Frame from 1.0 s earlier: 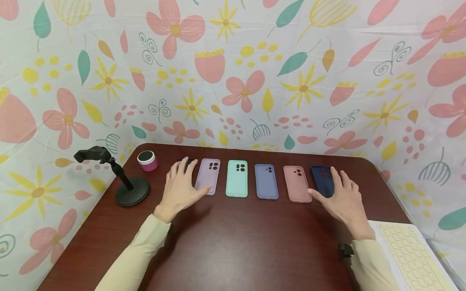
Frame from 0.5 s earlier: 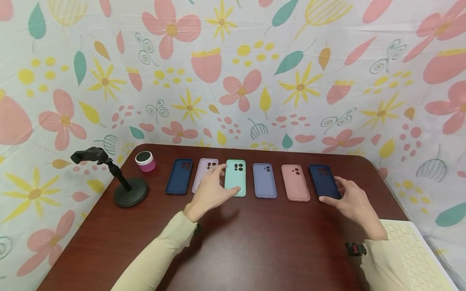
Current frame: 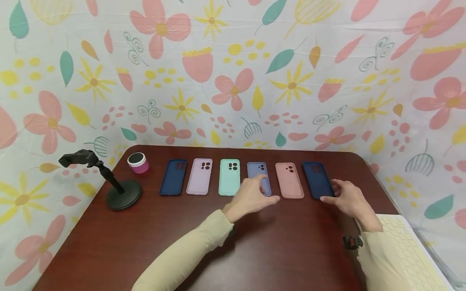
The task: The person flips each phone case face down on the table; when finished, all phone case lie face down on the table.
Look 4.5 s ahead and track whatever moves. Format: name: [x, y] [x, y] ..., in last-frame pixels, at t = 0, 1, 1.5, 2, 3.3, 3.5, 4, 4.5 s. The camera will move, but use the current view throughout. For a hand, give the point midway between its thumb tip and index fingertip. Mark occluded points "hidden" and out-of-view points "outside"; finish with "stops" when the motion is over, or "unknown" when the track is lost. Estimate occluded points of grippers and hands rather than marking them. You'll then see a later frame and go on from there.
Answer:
left hand: [280, 187] [329, 204] [326, 202] [327, 201] [338, 195] [336, 192] [328, 177] [327, 179]
right hand: [335, 189] [340, 194] [341, 194] [343, 194] [339, 191] [337, 193] [330, 197] [334, 196]

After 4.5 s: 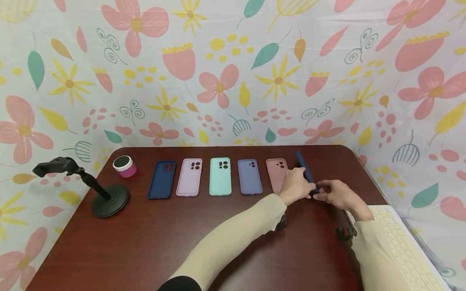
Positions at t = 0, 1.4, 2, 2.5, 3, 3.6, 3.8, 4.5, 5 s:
left hand: [317, 175] [319, 190] [313, 184] [287, 191] [284, 193] [288, 192] [291, 190] [297, 183] [295, 183]
right hand: [324, 191] [333, 189] [325, 181] [299, 185] [295, 184] [296, 184] [297, 184] [297, 181] [293, 181]

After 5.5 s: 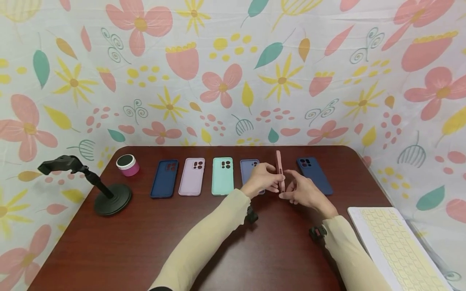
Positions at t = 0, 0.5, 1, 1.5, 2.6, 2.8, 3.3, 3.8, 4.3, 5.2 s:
left hand: [288, 174] [282, 177] [283, 182] [286, 190] [267, 179] [257, 180] [255, 192] [255, 192] [257, 186] [266, 181]
right hand: [289, 183] [292, 187] [297, 188] [300, 187] [280, 184] [271, 184] [265, 187] [265, 184] [266, 184] [269, 180]

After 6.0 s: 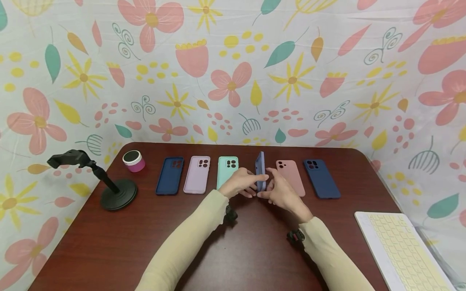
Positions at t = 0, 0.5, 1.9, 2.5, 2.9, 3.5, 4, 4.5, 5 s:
left hand: [271, 179] [266, 171] [259, 181] [261, 190] [261, 189] [248, 179] [230, 181] [230, 189] [231, 184]
right hand: [270, 181] [267, 183] [272, 186] [273, 186] [273, 185] [258, 183] [242, 186] [239, 189] [239, 185]

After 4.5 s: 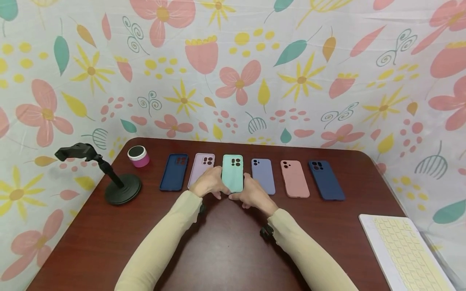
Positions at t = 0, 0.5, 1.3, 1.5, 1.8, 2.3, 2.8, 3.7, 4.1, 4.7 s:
left hand: [234, 188] [236, 182] [241, 178] [241, 177] [243, 176] [244, 177] [240, 176] [232, 170] [229, 171] [227, 175]
right hand: [243, 188] [244, 184] [245, 182] [245, 181] [245, 179] [243, 177] [238, 179] [237, 184] stops

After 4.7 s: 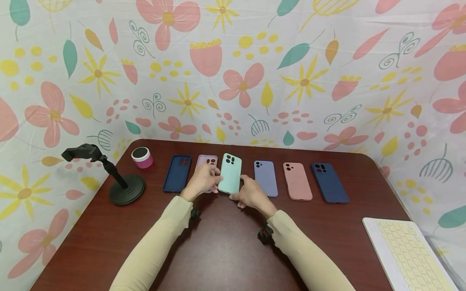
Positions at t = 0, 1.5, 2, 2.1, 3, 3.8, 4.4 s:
left hand: [230, 176] [236, 189] [226, 180] [222, 179] [205, 179] [206, 181] [211, 180]
right hand: [243, 186] [248, 185] [240, 183] [237, 183] [212, 188] [215, 185] [216, 181]

